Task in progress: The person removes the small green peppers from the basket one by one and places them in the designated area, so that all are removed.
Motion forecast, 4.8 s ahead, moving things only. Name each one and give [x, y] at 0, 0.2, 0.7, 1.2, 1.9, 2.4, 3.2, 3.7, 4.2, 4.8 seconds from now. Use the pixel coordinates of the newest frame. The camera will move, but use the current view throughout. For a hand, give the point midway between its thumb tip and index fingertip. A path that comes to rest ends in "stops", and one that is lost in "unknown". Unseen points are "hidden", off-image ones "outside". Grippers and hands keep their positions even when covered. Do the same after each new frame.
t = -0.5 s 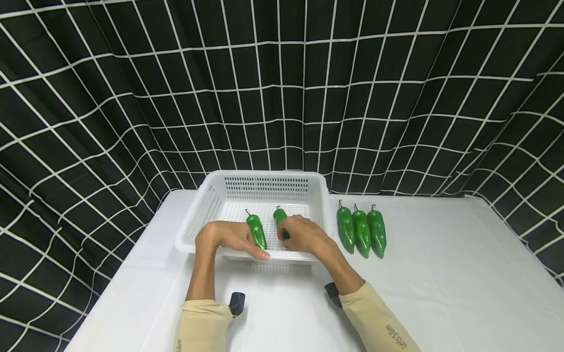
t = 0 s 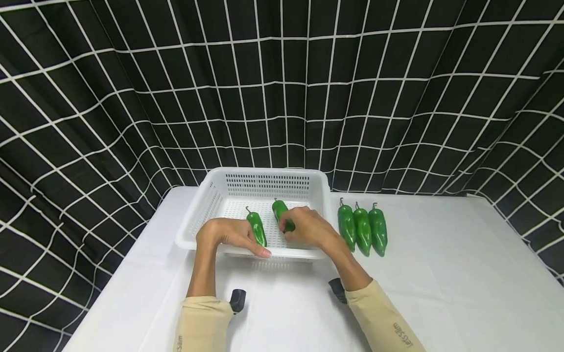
small green pepper: [283, 216] [283, 214] [295, 202] [325, 193] [385, 207] [401, 222] [395, 231] stops
right hand: [290, 236] [292, 233] [304, 222] [336, 212] [390, 215] [409, 223] [402, 239] [406, 242] [398, 230] [353, 201]

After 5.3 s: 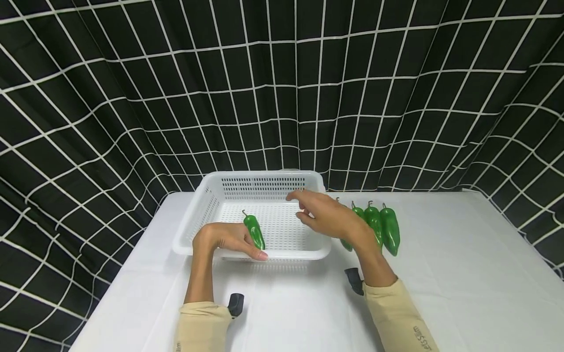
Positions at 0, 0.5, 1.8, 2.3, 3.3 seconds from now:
small green pepper: [254, 231] [254, 231] [269, 224] [267, 219] [351, 188]
right hand: [297, 208] [276, 235] [287, 239] [283, 224] [369, 196]

